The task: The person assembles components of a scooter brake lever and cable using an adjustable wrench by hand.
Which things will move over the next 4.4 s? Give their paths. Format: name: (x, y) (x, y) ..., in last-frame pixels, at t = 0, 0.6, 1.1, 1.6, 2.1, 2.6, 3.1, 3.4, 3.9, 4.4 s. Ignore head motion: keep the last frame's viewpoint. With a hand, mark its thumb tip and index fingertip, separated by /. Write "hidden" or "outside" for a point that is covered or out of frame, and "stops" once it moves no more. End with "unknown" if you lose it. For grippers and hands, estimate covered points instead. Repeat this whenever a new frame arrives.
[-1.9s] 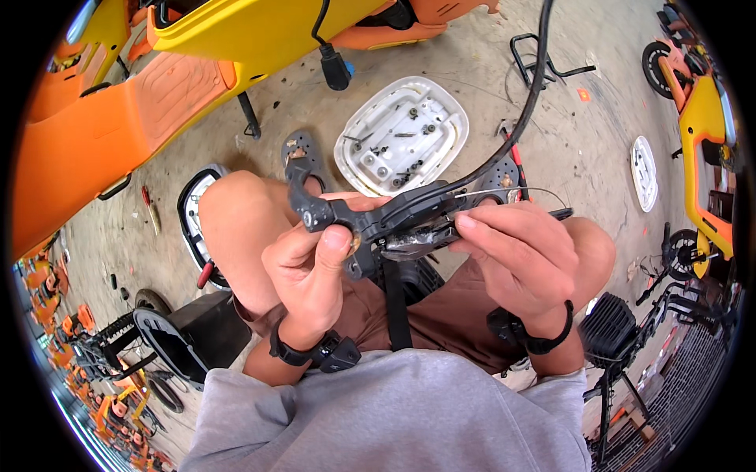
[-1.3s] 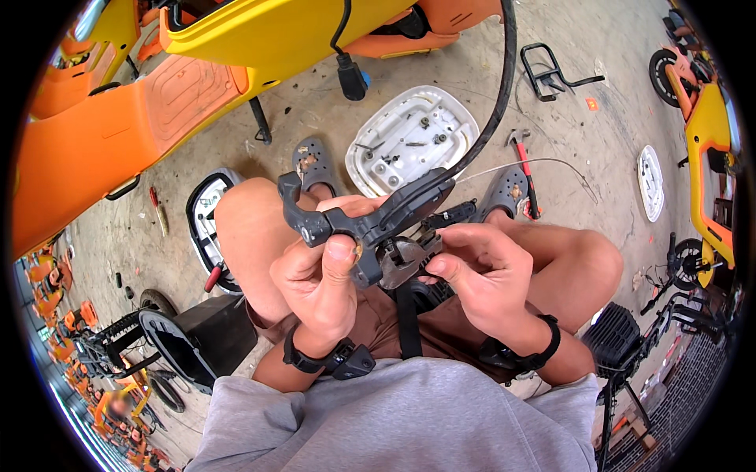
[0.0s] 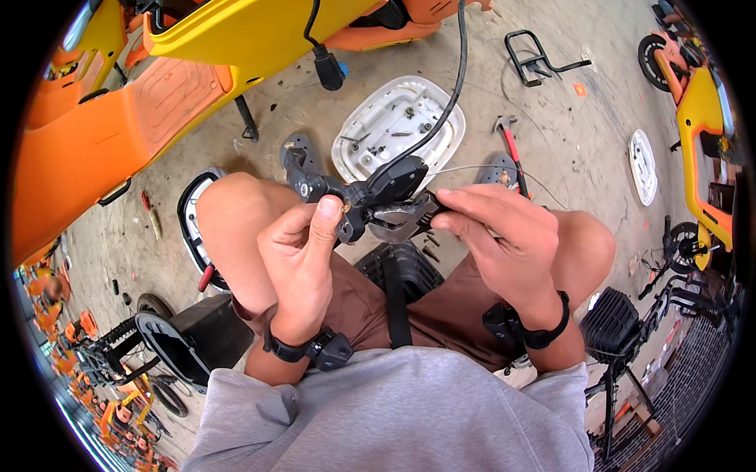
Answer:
black brake lever assembly with cable: (364, 196) (355, 195) (344, 185) (328, 172) (338, 188) (358, 191) (356, 186) (355, 177) (353, 176) (351, 187)
adjustable wrench with black handle: (433, 210) (421, 212) (386, 251) (441, 205) (426, 223) (432, 213) (426, 216) (414, 220) (387, 251) (423, 226)
left hand: (318, 202)/(341, 216) (309, 201)/(339, 216) (306, 204)/(327, 204) (292, 185)/(321, 189) (298, 196)/(322, 200) (316, 195)/(337, 211) (322, 194)/(341, 206) (311, 193)/(334, 193) (317, 193)/(331, 197) (300, 205)/(324, 204)
right hand: (442, 221)/(445, 191) (425, 221)/(431, 196) (387, 244)/(386, 229) (449, 201)/(429, 194) (434, 230)/(436, 216) (439, 221)/(446, 204) (430, 222)/(435, 208) (411, 233)/(411, 224) (391, 247)/(390, 264) (424, 230)/(420, 229)

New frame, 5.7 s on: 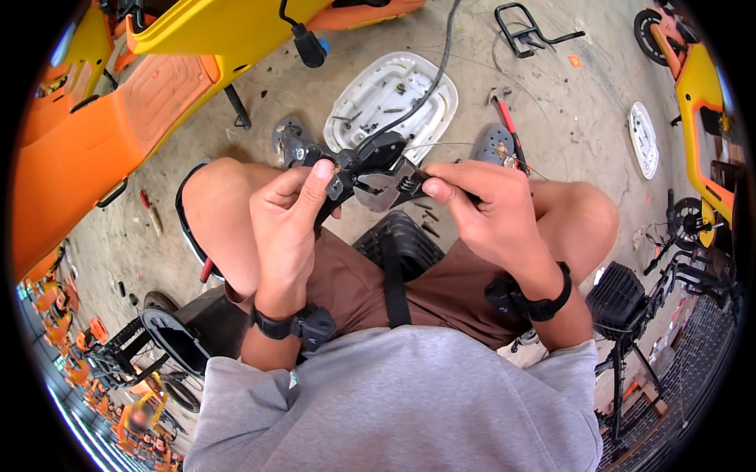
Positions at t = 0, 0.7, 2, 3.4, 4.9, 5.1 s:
black brake lever assembly with cable: (354, 164) (340, 152) (341, 184) (324, 171) (341, 157) (350, 160)
adjustable wrench with black handle: (422, 184) (387, 214) (423, 187) (401, 216) (386, 220) (383, 230)
left hand: (318, 167)/(334, 181) (293, 166)/(315, 166) (315, 199)/(334, 191) (281, 182)/(315, 170) (317, 177)/(332, 167) (320, 177)/(334, 157)
right hand: (430, 187)/(431, 172) (388, 207)/(379, 212) (429, 200)/(434, 179) (403, 224)/(405, 211) (391, 211)/(381, 217) (389, 219)/(378, 230)

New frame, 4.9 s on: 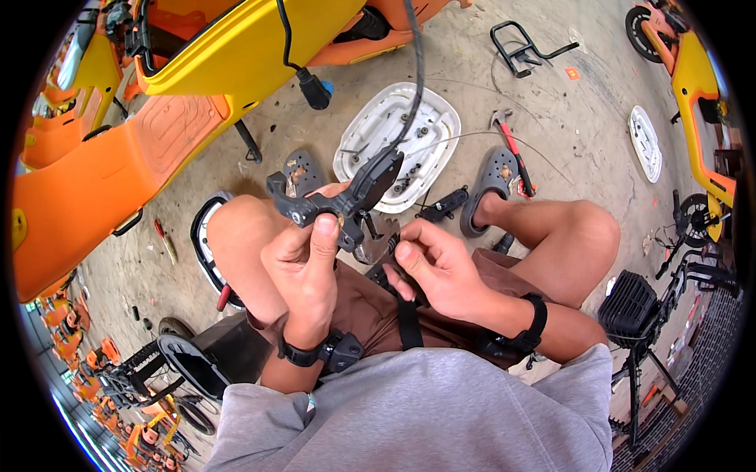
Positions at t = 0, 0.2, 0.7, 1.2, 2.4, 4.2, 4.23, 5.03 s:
adjustable wrench with black handle: (395, 255) (392, 264) (420, 228) (422, 221) (389, 253) (418, 223) (417, 223) (389, 249)
left hand: (328, 221)/(342, 209) (331, 221)/(343, 200) (307, 203)/(337, 207) (321, 202)/(345, 216) (306, 219)/(320, 207) (327, 208)/(347, 226) (326, 208)/(346, 224) (310, 235)/(329, 208)
right hand: (398, 246)/(390, 252) (397, 254)/(388, 264) (422, 235)/(428, 220) (427, 223)/(431, 210) (392, 240)/(382, 252) (422, 223)/(424, 209) (420, 224)/(423, 211) (392, 247)/(386, 234)

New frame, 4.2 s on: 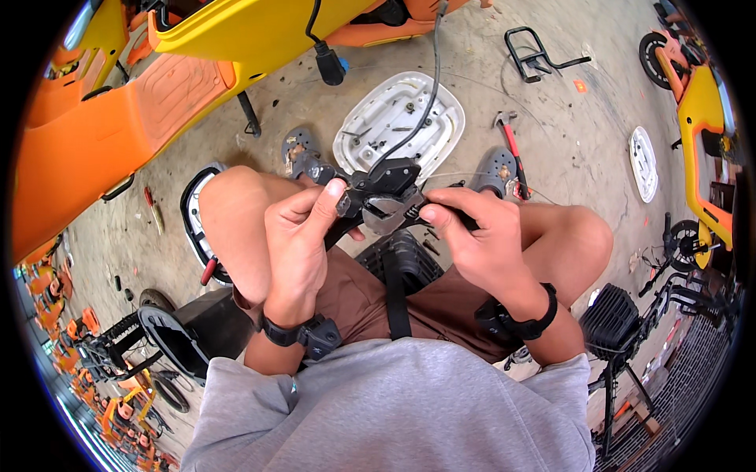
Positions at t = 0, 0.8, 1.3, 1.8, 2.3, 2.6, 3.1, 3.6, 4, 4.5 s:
black brake lever assembly with cable: (366, 184) (355, 190) (359, 185) (357, 168) (375, 186) (373, 185) (376, 179) (371, 174) stops
adjustable wrench with black handle: (423, 209) (391, 232) (388, 231) (419, 238) (433, 206) (432, 208) (433, 204) (418, 202) stops
left hand: (333, 184)/(351, 202) (317, 209)/(338, 183) (315, 200)/(340, 176) (300, 188)/(338, 186) (333, 186)/(355, 209) (336, 188)/(354, 212) (336, 181)/(356, 199) (332, 174)/(357, 184) (330, 173)/(353, 188) (331, 178)/(347, 194)
right hand: (427, 210)/(430, 197) (395, 230)/(390, 217) (390, 236)/(382, 223) (421, 245)/(419, 229) (440, 208)/(440, 190) (438, 205)/(437, 190) (439, 201)/(439, 188) (421, 203)/(422, 185) stops

